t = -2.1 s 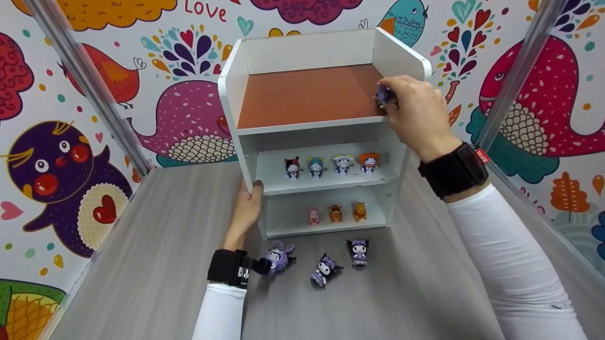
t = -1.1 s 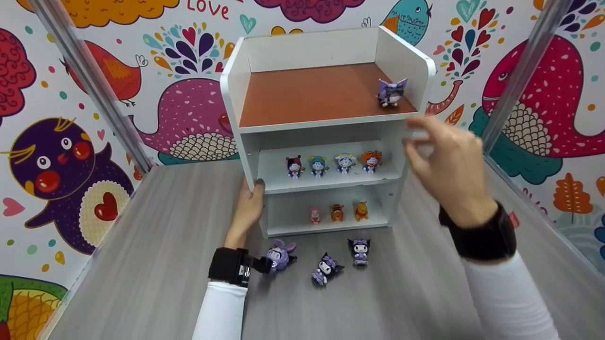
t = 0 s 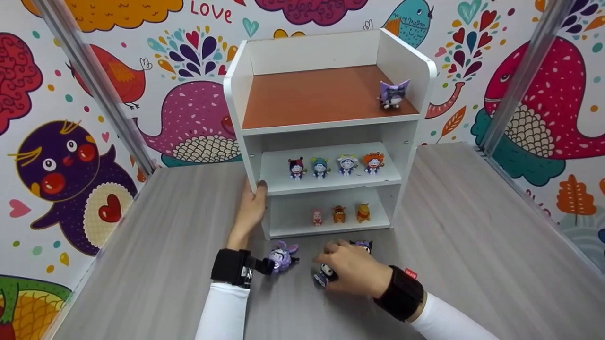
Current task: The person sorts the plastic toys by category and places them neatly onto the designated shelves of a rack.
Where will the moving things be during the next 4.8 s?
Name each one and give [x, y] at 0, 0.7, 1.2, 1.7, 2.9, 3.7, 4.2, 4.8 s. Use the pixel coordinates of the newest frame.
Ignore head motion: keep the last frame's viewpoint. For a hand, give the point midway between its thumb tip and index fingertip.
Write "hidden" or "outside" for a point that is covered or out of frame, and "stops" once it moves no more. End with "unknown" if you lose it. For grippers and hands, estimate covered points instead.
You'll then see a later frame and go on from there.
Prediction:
black Kuromi figurine with striped bow: [326, 273] [328, 276] [324, 257] [330, 250] [340, 227] [360, 96] [357, 87] [356, 89]
right hand: [320, 281] [332, 274] [323, 262] [326, 258] [335, 226] [358, 97] [358, 86] [359, 88]

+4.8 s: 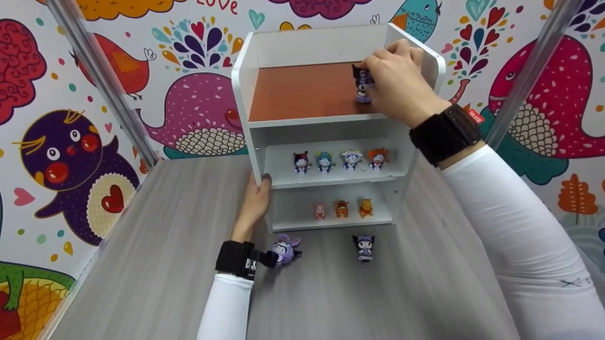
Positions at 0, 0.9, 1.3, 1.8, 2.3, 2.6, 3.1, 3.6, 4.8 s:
black Kuromi figurine with striped bow: [364, 247] [364, 247] [364, 247] [362, 247] [361, 246] [360, 245] [358, 247] [355, 245] [345, 182]
right hand: [366, 82] [388, 145] [364, 227] [364, 246] [360, 255] [362, 260] [358, 256] [356, 256] [341, 186]

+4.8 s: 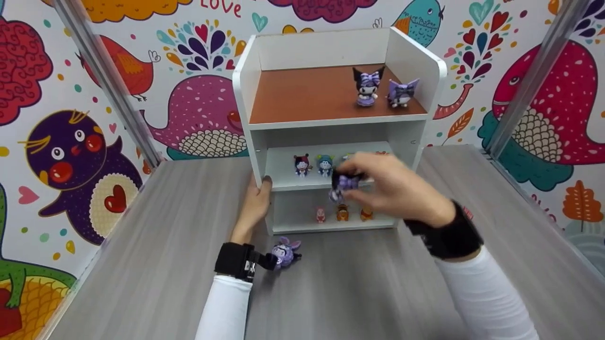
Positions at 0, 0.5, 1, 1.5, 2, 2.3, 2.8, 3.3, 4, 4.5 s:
black Kuromi figurine with striped bow: [344, 185] [350, 89] [332, 89] stops
right hand: [340, 189] [348, 92] [332, 89] [328, 91] [329, 91] [341, 91] [313, 225] [285, 262] [286, 267] [294, 269]

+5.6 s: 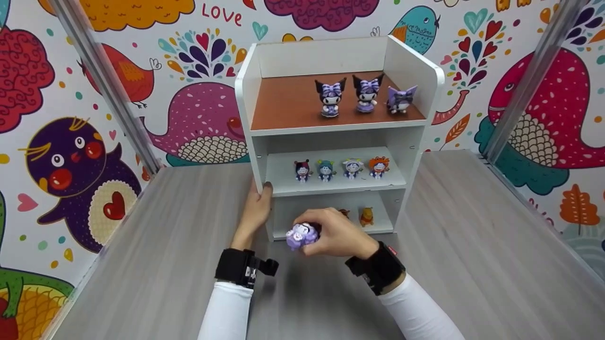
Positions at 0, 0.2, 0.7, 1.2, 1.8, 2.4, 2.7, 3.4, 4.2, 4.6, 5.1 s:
purple bunny-eared Kuromi figurine: [302, 235] [301, 236] [301, 232] [307, 226] [308, 220] [307, 218] [305, 220] [305, 118] [288, 97] stops
right hand: [298, 244] [297, 244] [296, 240] [302, 231] [301, 214] [305, 213] [304, 222] [303, 118] [283, 95] stops

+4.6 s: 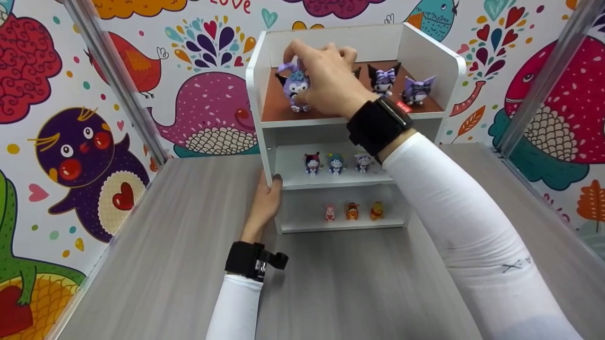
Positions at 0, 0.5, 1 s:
right hand: [291, 84] [292, 85] [300, 75]

